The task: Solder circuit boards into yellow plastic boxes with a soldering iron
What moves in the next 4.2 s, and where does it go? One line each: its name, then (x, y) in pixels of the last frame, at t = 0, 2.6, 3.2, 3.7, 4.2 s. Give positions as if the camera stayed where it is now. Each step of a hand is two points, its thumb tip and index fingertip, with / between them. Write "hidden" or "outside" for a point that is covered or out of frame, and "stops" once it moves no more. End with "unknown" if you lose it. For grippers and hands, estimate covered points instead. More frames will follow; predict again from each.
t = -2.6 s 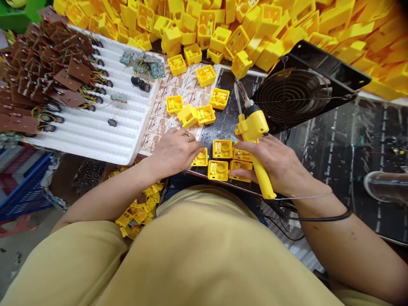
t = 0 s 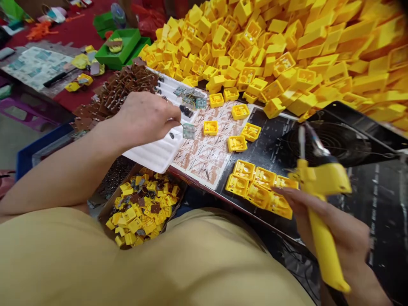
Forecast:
left hand: (176, 122)/(172, 123) (237, 172)/(238, 173) (237, 171)/(239, 173) (237, 167)/(237, 170) (241, 163)/(242, 165)

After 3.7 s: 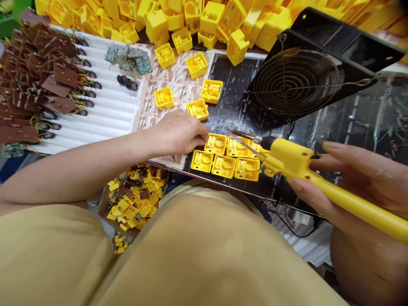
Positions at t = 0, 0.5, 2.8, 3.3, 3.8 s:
left hand: (199, 141)/(201, 144) (203, 135)/(205, 137) (143, 58)/(143, 68) (180, 117)/(181, 118) (189, 160)/(192, 164)

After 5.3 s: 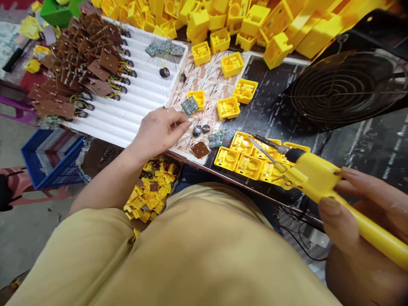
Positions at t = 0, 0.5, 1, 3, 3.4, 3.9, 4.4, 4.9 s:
yellow soldering gun: hidden hidden (288, 197) (324, 140) (221, 128) (215, 127) (227, 127) (239, 125)
brown-backed circuit board with wires: (200, 150) (200, 150) (200, 150) (200, 150) (201, 155) (201, 154) (199, 152) (206, 155)
left hand: (186, 122)/(185, 126) (215, 145)/(213, 152) (214, 157)/(212, 162) (187, 140)/(185, 138) (194, 152)/(195, 153) (193, 149)/(198, 148) (200, 143)/(207, 143) (205, 141)/(207, 141)

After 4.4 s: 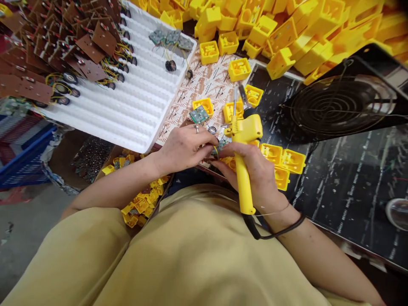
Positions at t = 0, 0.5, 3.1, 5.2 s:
yellow soldering gun: (245, 131) (258, 130) (308, 201) (319, 140)
green circuit board with wired buzzer: (222, 143) (228, 136) (232, 136) (232, 136)
left hand: (210, 145)/(215, 145) (215, 143)/(215, 144) (226, 155)/(220, 158) (206, 114)/(200, 118)
right hand: (215, 161)/(225, 150) (228, 156)/(233, 149) (290, 226)/(297, 211) (258, 181)/(278, 156)

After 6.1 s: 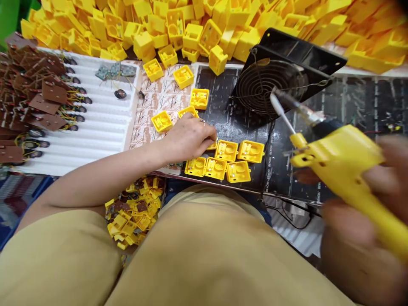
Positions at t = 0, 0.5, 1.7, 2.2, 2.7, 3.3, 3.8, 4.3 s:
yellow soldering gun: (265, 158) (272, 173) (301, 166) (289, 144) (283, 176) (276, 166) hidden hidden
left hand: (211, 140)/(210, 143) (217, 140)/(211, 142) (223, 139)/(217, 142) (215, 148)/(213, 152) (216, 146)/(212, 154) (216, 146)/(212, 151) (217, 147)/(213, 151) (163, 139)/(166, 139)

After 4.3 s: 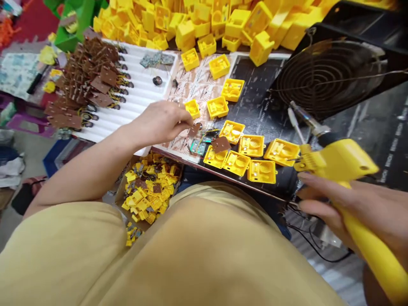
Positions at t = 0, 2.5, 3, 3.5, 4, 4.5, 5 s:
yellow soldering gun: hidden hidden hidden (275, 193) (268, 190) (292, 196) hidden
yellow plastic box: (237, 163) (232, 158) stops
left hand: (189, 123)/(191, 125) (217, 151)/(214, 156) (217, 151)/(214, 156) (223, 147)/(220, 149) (226, 146)/(221, 146) stops

